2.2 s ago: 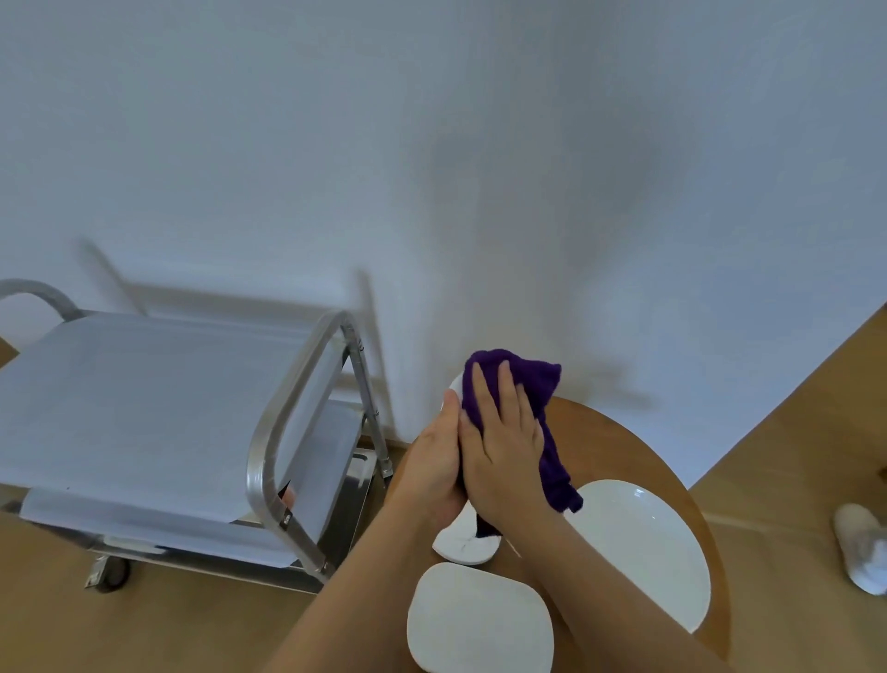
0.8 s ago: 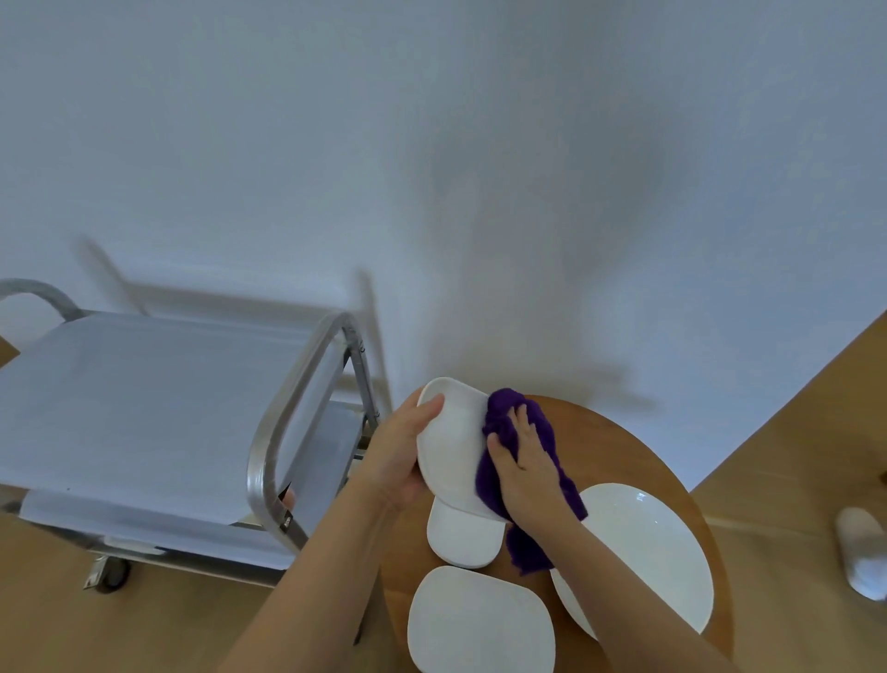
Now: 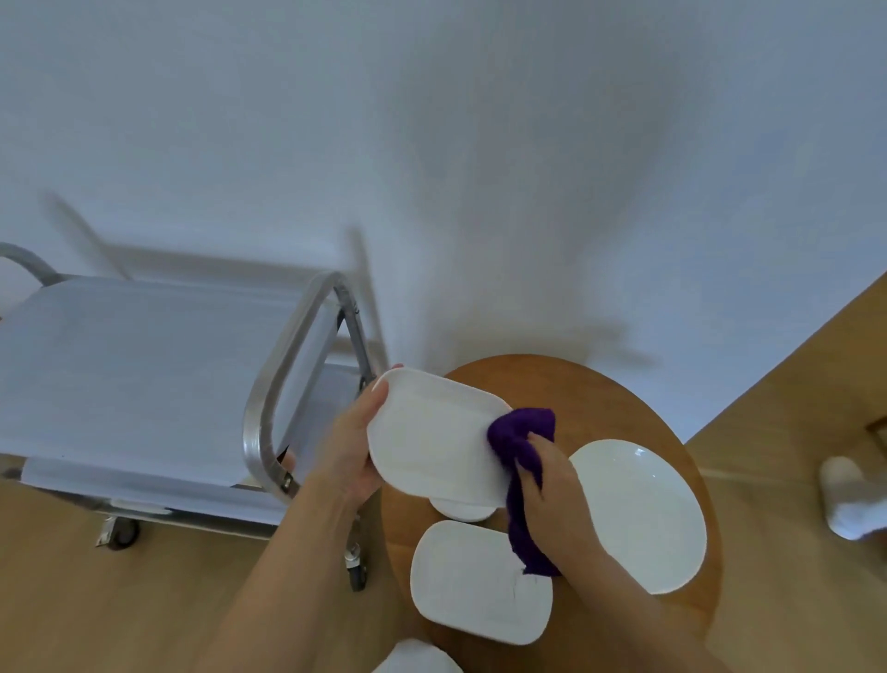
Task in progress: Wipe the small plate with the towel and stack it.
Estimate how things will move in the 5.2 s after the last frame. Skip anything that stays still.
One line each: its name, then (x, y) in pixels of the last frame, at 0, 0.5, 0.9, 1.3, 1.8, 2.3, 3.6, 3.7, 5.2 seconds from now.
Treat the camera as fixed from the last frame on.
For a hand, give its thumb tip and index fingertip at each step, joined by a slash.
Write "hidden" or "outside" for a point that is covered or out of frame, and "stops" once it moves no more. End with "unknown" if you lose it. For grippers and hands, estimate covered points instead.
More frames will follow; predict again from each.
purple towel: (524, 472) (552, 546) (560, 546) (535, 542) (518, 533) (515, 528) (519, 451) (490, 434) (500, 373)
small white rectangular plate: (443, 438) (473, 553) (482, 581) (472, 579) (480, 579) stops
small white rectangular plate: (463, 508) (463, 508) (463, 508) (463, 508) (463, 508) (472, 371) (469, 337) (478, 356) (483, 344)
left hand: (391, 378)/(417, 369) (421, 511)/(416, 531) (431, 542)/(426, 566) (420, 544)/(408, 545) (438, 485)/(429, 499) (428, 488)/(421, 490) (404, 425)/(414, 432) (408, 412)/(428, 422) (382, 344)/(415, 353)
right hand: (522, 457)/(508, 440) (562, 506)/(555, 498) (574, 514)/(569, 503) (542, 518)/(535, 512) (523, 505)/(521, 503) (522, 498)/(520, 496) (511, 444)/(526, 421) (460, 451)/(477, 413) (510, 358)/(557, 331)

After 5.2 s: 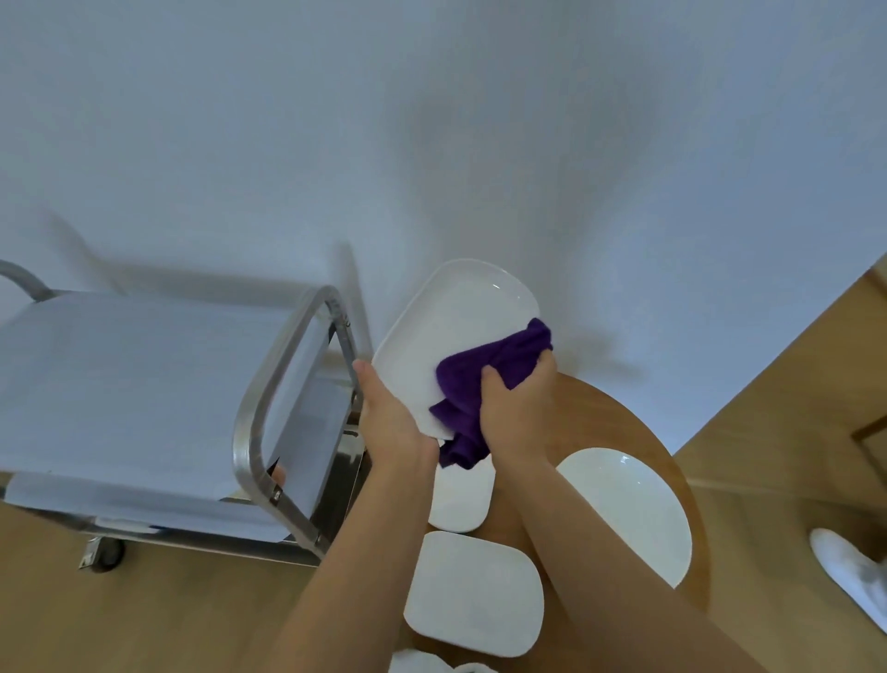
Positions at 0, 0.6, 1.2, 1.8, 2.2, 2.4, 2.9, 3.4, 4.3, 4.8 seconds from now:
purple towel: (482, 382) (483, 394) (548, 401) (517, 405) (451, 410) (466, 406) (521, 395) (559, 383) (496, 389) (505, 364)
small white rectangular plate: (455, 347) (421, 372) (456, 384) (453, 421) (464, 363) (458, 382) (463, 381) (478, 381) (458, 411) (466, 340)
left hand: (368, 354)/(400, 363) (365, 312)/(402, 314) (364, 319)/(409, 334) (408, 365)/(422, 369) (406, 337)/(414, 338) (410, 353)/(422, 352) (424, 421)/(430, 393) (441, 418)/(452, 366) (435, 424)/(458, 378) (470, 389)/(469, 349)
right hand: (492, 367)/(537, 341) (476, 370)/(490, 315) (541, 383)/(548, 327) (523, 403)/(509, 364) (415, 482)/(408, 411) (449, 461)/(448, 408) (533, 344)/(516, 338) (574, 345)/(589, 327) (473, 345)/(472, 322) (507, 317)/(521, 326)

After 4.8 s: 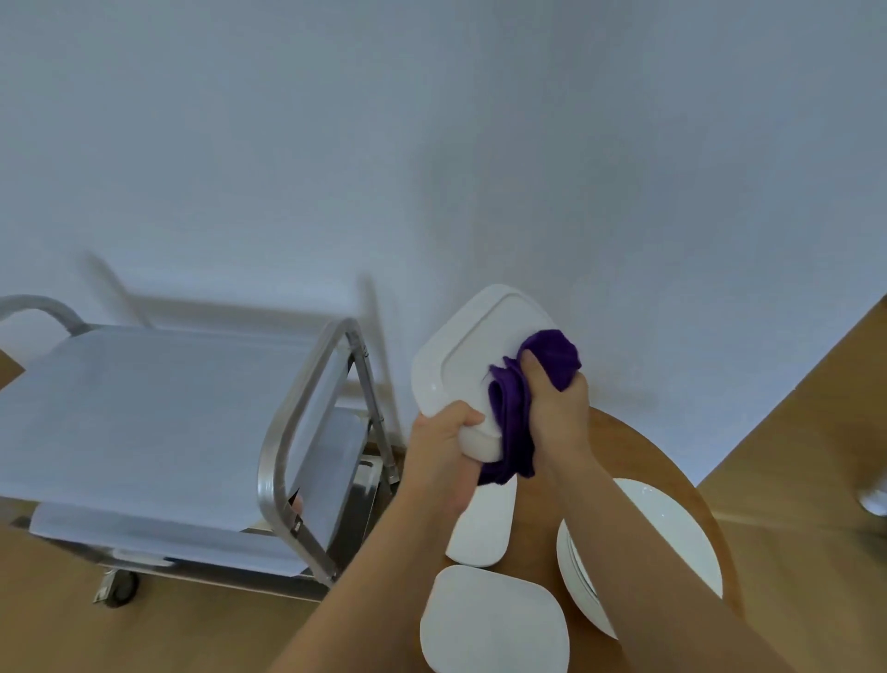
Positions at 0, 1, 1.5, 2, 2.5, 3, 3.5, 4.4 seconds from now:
purple towel: (524, 395) (515, 407) (504, 371) (506, 437) (500, 486) (497, 486) (509, 612) (554, 651)
small white rectangular plate: (485, 372) (465, 361) (468, 396) (433, 377) (433, 448) (455, 483) (465, 540) (487, 634)
left hand: (491, 420)/(489, 381) (466, 361)/(490, 381) (457, 373)/(497, 381) (368, 353)/(423, 346) (383, 425)/(412, 412) (439, 492)/(472, 443) (431, 532)/(437, 511) (432, 596)/(421, 631)
right hand: (524, 350)/(538, 358) (477, 409)/(491, 370) (469, 350)/(482, 315) (486, 372)/(496, 367) (486, 526)/(488, 476) (475, 468)/(459, 452) (509, 589)/(483, 589) (551, 575)/(546, 606)

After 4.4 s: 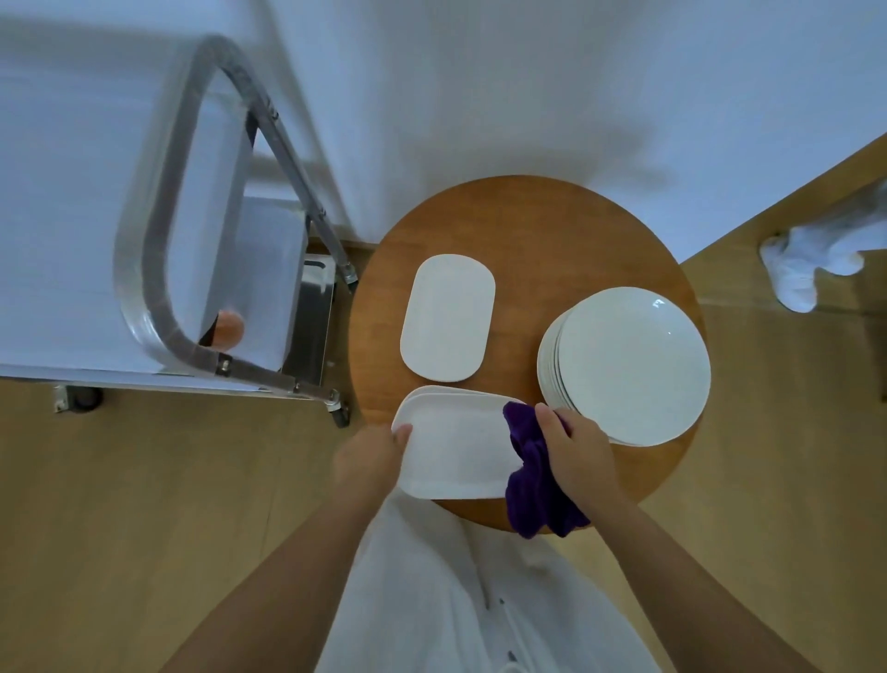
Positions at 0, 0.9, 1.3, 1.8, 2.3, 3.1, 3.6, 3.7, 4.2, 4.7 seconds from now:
purple towel: (538, 475) (508, 416) (503, 415) (514, 406) (582, 320) (430, 317) (532, 333) (506, 324) (505, 323) (473, 318)
small white rectangular plate: (448, 318) (448, 318) (447, 298) (433, 284) (467, 322) (561, 362) (487, 384) (526, 379) (471, 365) (452, 314)
left hand: (404, 418)/(395, 445) (414, 342)/(402, 361) (404, 344)/(392, 349) (376, 309)/(374, 313) (355, 297)/(354, 288) (349, 262)/(397, 265) (332, 220)/(375, 245) (359, 226)/(404, 256) (343, 191)/(375, 232) (320, 236)/(323, 226)
right hand: (540, 404)/(532, 433) (509, 355)/(507, 371) (508, 355)/(505, 376) (526, 340)/(519, 355) (603, 261)/(609, 245) (428, 404)/(401, 319) (542, 437)/(511, 333) (488, 448)/(479, 335) (509, 371)/(506, 337) (464, 385)/(458, 329)

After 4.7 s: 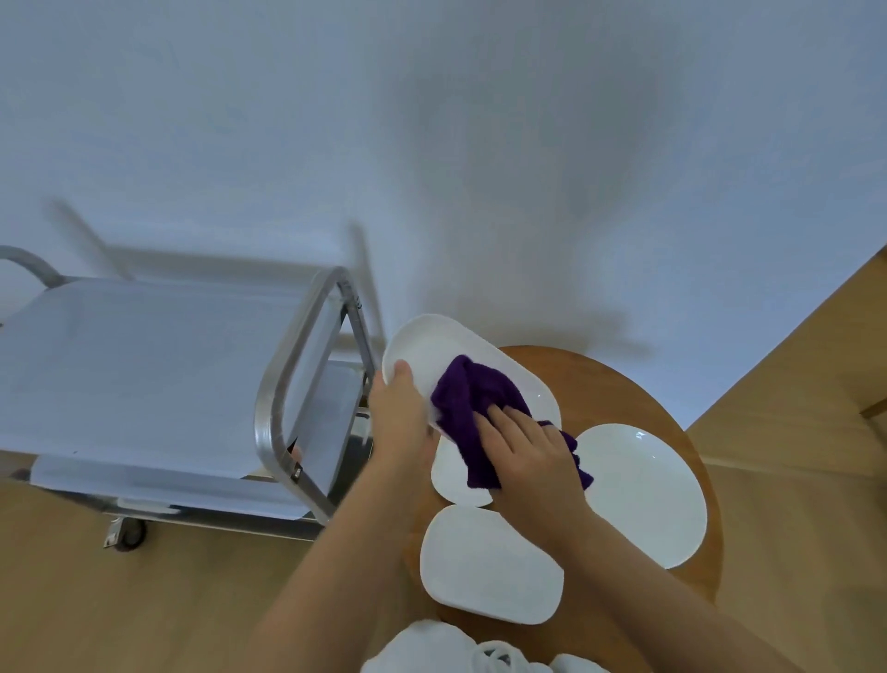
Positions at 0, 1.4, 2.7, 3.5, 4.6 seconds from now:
purple towel: (485, 413) (578, 448) (532, 381) (531, 368) (562, 436)
small white rectangular plate: (468, 386) (489, 383) (480, 388) (489, 404) (489, 383)
left hand: (398, 362)/(398, 359) (456, 336)/(467, 331) (477, 382)/(480, 331) (444, 326)/(463, 329) (431, 339)/(375, 300)
right hand: (480, 464)/(475, 418) (522, 411)/(508, 383) (515, 309)/(536, 266) (527, 366)/(513, 325) (540, 372)/(540, 363)

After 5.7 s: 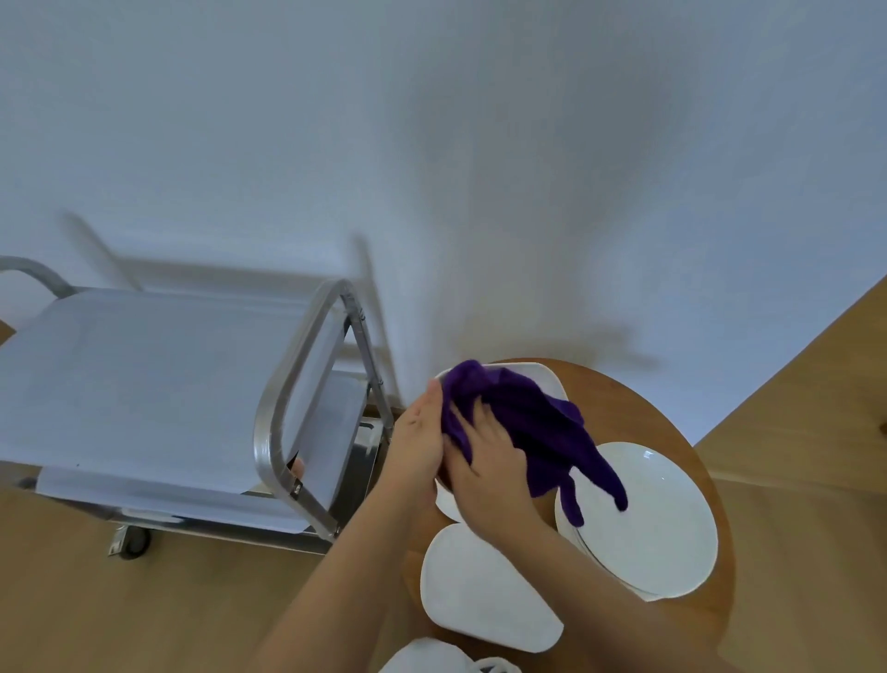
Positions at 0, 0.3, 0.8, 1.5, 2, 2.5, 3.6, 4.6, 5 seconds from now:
purple towel: (524, 423) (500, 447) (507, 472) (589, 534) (588, 488) (548, 488) (506, 422) (497, 456) (526, 445)
small white rectangular plate: (499, 413) (483, 426) (471, 504) (480, 581) (495, 585) (489, 592) stops
small white rectangular plate: (448, 501) (448, 501) (448, 501) (448, 501) (448, 501) (448, 501) (466, 386) (450, 386) (422, 399)
left hand: (432, 378)/(462, 385) (399, 381)/(422, 401) (412, 434)/(427, 467) (439, 511)/(451, 542) (441, 532)/(430, 537) (438, 493)/(435, 512) (417, 427)/(429, 436) (405, 398)/(438, 411) (385, 387)/(414, 412)
right hand: (445, 429)/(445, 393) (444, 509)/(431, 472) (521, 518)/(506, 481) (603, 488)/(603, 475) (615, 449)/(609, 451) (558, 453)/(559, 449) (510, 393)/(513, 375) (447, 392)/(460, 378) (509, 348)/(529, 322)

